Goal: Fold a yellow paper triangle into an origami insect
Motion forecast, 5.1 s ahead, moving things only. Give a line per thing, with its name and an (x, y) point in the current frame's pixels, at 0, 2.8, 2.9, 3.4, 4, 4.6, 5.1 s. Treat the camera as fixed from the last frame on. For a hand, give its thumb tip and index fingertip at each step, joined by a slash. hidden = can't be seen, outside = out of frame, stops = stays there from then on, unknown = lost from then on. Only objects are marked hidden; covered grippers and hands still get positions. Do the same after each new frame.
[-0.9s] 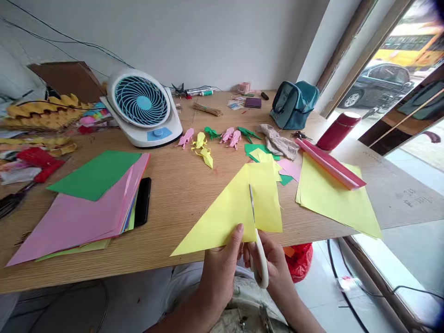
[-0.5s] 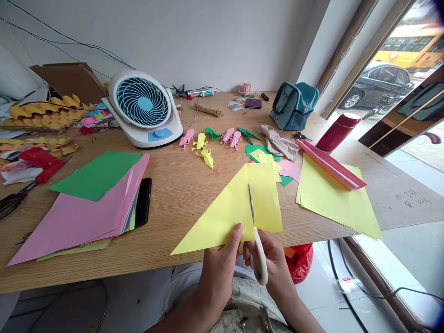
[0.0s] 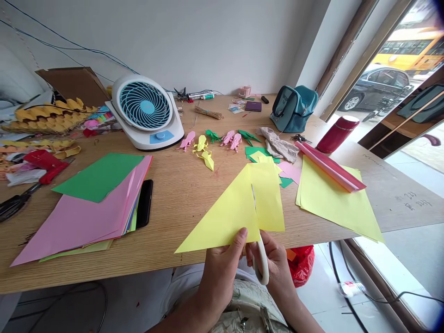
yellow folded paper triangle: (226, 218) (216, 237) (205, 234) (207, 235) (218, 246) (221, 250) (220, 256)
white-handled scissors: (259, 236) hidden (283, 221) (247, 250) (247, 244) (249, 241) (247, 236)
yellow paper strip: (268, 197) (253, 219) (242, 213) (242, 207) (252, 210) (250, 203) (251, 206)
left hand: (248, 229)/(246, 243) (223, 198)/(218, 204) (216, 194)/(210, 198) (219, 194)/(213, 200) (229, 198)/(219, 206) (229, 197)/(220, 204) (231, 202)/(220, 209)
right hand: (246, 245)/(247, 254) (262, 223)/(251, 222) (274, 228)/(263, 225) (245, 269)/(249, 281) (242, 257)/(246, 275) (240, 253)/(245, 263) (238, 251)/(243, 259)

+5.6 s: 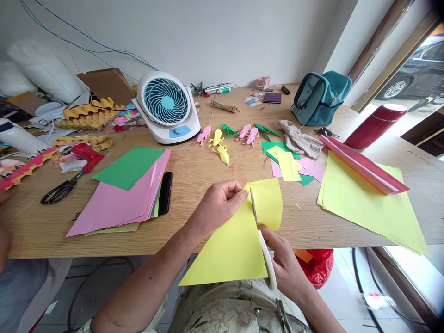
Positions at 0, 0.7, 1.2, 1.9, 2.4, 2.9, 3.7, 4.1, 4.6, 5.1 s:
yellow folded paper triangle: (233, 250) (233, 250) (257, 252) (275, 251) (250, 253) (235, 251) (236, 248) (236, 250) (239, 252) (240, 255)
white-handled scissors: (260, 233) (261, 231) (285, 247) (301, 253) (280, 245) (266, 243) stops
yellow paper strip: (268, 203) (269, 203) (294, 223) (306, 227) (286, 216) (273, 210) stops
left hand: (251, 193)/(238, 204) (245, 191)/(236, 204) (271, 204)/(265, 214) (296, 208)/(286, 217) (268, 200)/(261, 211) (253, 195)/(242, 206) (252, 191)/(240, 205) (252, 192)/(237, 205) stops
right hand: (250, 248)/(255, 253) (250, 247)/(251, 251) (279, 254)/(278, 273) (292, 263)/(298, 279) (269, 258)/(273, 272) (258, 258)/(263, 271) (256, 259)/(259, 270) (254, 258)/(261, 271) (254, 252)/(259, 266) (255, 248)/(260, 261)

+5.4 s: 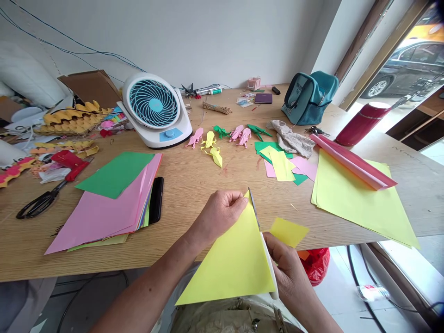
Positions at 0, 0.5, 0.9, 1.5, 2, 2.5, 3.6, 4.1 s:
yellow folded paper triangle: (234, 261) (239, 226) (235, 230) (234, 242) (229, 242) (227, 249) (212, 232) (183, 272)
white-handled scissors: (263, 239) (268, 194) (261, 203) (264, 218) (257, 234) (251, 226) (252, 216) (226, 254)
left hand: (249, 198)/(232, 210) (248, 187)/(238, 199) (246, 187)/(240, 199) (241, 189)/(236, 201) (239, 187)/(234, 200) (238, 188)/(233, 201) (225, 207)/(220, 208) (200, 223)/(197, 226)
right hand: (250, 250)/(258, 263) (260, 206)/(259, 208) (246, 220)/(252, 210) (260, 229)/(257, 231) (252, 247)/(258, 256) (244, 240)/(245, 246) (238, 239)/(241, 231) (216, 275)/(224, 287)

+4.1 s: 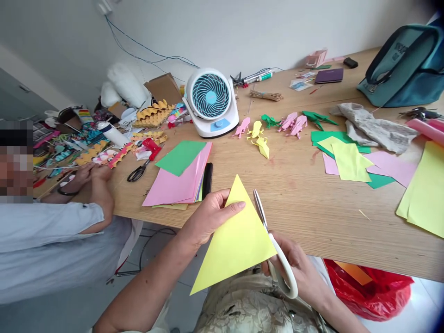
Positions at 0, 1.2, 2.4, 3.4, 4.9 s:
yellow folded paper triangle: (234, 240) (228, 250) (232, 260) (232, 265) (230, 262)
white-handled scissors: (271, 239) (271, 237) (274, 238) (274, 237) (276, 228)
left hand: (252, 204)/(246, 207) (256, 213)/(251, 216) (262, 224)/(253, 224) (261, 227)/(257, 229) (263, 227)/(260, 225)
right hand: (262, 254)/(268, 267) (261, 254)/(255, 251) (262, 254)/(260, 254) (263, 253)/(263, 256) (271, 237)/(268, 247)

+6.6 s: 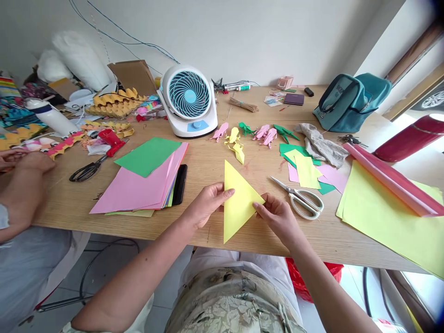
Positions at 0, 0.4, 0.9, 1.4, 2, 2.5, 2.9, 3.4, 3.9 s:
yellow folded paper triangle: (239, 201) (241, 205) (247, 208) (245, 210) (245, 210) (244, 206) (243, 204) (241, 195) (244, 190)
left hand: (241, 192)/(239, 194) (242, 201)/(235, 196) (239, 222)/(245, 201) (233, 232)/(232, 200) (237, 232)/(241, 209) (233, 218)/(236, 215) (225, 202)/(229, 205) (222, 190)/(223, 193) (239, 218)/(242, 192)
right hand: (252, 203)/(257, 210) (267, 199)/(266, 193) (251, 212)/(248, 196) (251, 212)/(252, 194) (253, 229)/(250, 205) (256, 226)/(250, 207) (261, 207)/(258, 191) (259, 198)/(256, 186) (259, 198)/(256, 192)

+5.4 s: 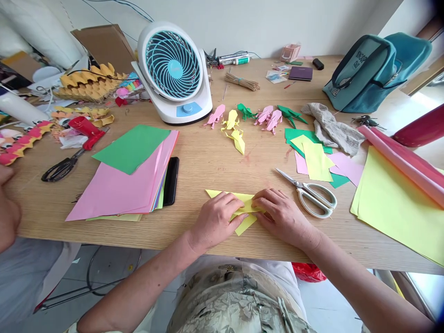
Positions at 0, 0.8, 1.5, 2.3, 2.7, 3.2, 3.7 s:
yellow folded paper triangle: (241, 207) (246, 203) (251, 194) (252, 189) (252, 187) (246, 187) (245, 190)
left hand: (242, 212)/(242, 210) (233, 210)/(235, 216) (241, 212)/(251, 205) (241, 207)/(248, 208) (244, 202)/(244, 208) (237, 192)/(237, 200) (233, 191)/(234, 197)
right hand: (256, 211)/(254, 211) (278, 208)/(274, 207) (285, 219)/(277, 206) (287, 218)/(278, 202) (287, 212)/(278, 203) (281, 207)/(279, 205) (279, 206)/(280, 206)

